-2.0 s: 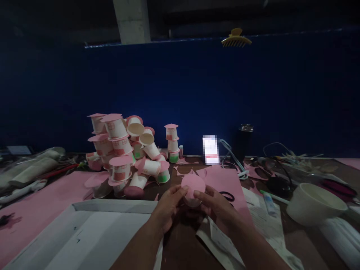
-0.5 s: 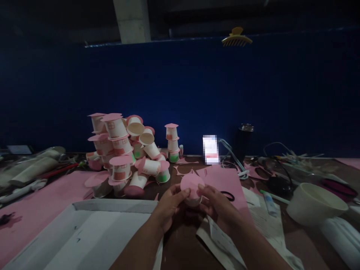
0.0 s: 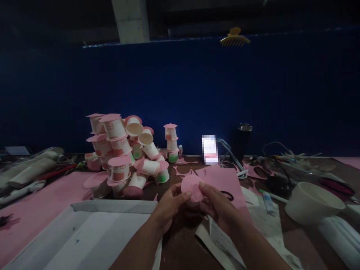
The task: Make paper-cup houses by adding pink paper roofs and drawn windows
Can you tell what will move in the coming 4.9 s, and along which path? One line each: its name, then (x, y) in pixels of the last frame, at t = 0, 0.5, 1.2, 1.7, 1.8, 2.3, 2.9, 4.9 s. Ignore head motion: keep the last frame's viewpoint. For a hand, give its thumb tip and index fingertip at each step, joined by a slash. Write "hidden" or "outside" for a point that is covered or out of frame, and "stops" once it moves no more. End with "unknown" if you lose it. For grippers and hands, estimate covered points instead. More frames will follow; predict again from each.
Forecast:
paper cup with pink paper roof: (192, 190) (196, 195) (194, 191) (197, 197) (198, 197) (196, 199) (191, 194) hidden
left hand: (190, 193)/(190, 184) (196, 200)/(194, 185) (193, 194)/(192, 185) (198, 201)/(196, 186) (196, 195)/(197, 186) (192, 190)/(192, 187) (186, 185)/(190, 190) unknown

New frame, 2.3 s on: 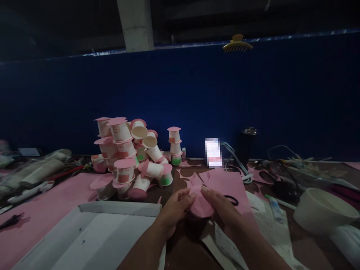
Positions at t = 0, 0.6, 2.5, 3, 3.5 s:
paper cup with pink paper roof: (200, 202) (195, 198) hidden (98, 174) (97, 173)
left hand: (196, 193)/(196, 191) (190, 188)/(194, 194) unknown

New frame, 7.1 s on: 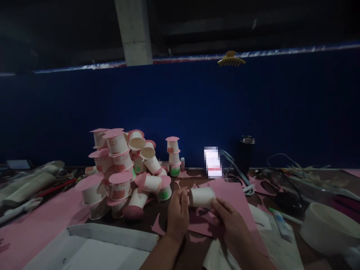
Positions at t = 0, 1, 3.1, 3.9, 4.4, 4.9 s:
plain white paper cup: (202, 198) (183, 188) (201, 200) (203, 192) (202, 193) (201, 196)
black-handled scissors: hidden (214, 211) (210, 228) stops
white marker pen: hidden hidden (253, 176) (221, 195) (223, 193) (240, 188)
left hand: (185, 193)/(188, 189) (184, 191)/(173, 180) (200, 204)/(194, 184) (205, 207)/(208, 202) (207, 205)/(206, 207) (203, 203)/(203, 204)
right hand: (213, 200)/(211, 198) (217, 210)/(213, 207) (243, 174)/(242, 179) (210, 197)/(209, 204) (213, 196)/(211, 204) (232, 185)/(230, 193)

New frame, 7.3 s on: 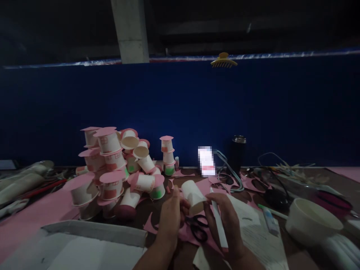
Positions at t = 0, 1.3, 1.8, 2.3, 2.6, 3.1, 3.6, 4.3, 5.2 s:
plain white paper cup: (193, 196) (191, 193) (192, 196) (186, 189) (183, 187) (187, 189) stops
white marker pen: (219, 222) (229, 229) (230, 215) (232, 204) (214, 205) (211, 212) (210, 210) (211, 207) (213, 209)
left hand: (176, 185)/(187, 204) (192, 196)/(191, 206) (191, 199)/(192, 207) (187, 194)/(188, 200) (187, 196)/(186, 197) (185, 195)/(187, 196) (188, 198)/(190, 198) (193, 198)/(196, 197) (193, 199)/(196, 207)
right hand: (209, 202)/(207, 196) (205, 224)/(196, 222) unknown

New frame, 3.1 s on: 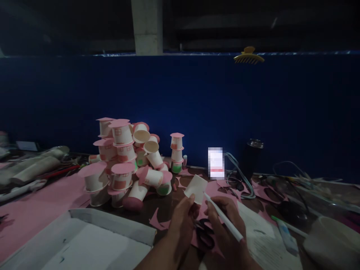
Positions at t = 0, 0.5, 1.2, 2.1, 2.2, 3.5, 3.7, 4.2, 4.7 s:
left hand: (194, 195)/(195, 197) (197, 199)/(198, 199) (202, 200)/(205, 199) (202, 201)/(205, 209) (202, 200)/(205, 207) (203, 201)/(206, 199) stops

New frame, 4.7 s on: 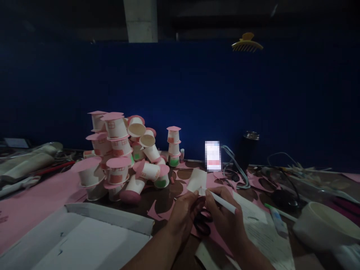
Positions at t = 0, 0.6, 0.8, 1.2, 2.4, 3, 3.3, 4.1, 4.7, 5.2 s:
left hand: (200, 190)/(203, 190) (199, 190)/(202, 190) (199, 190)/(201, 191) (199, 190)/(200, 191) (195, 190)/(198, 189) (196, 190)/(200, 189) (196, 190)/(200, 189) (195, 190)/(197, 189) (193, 189)/(197, 187) unknown

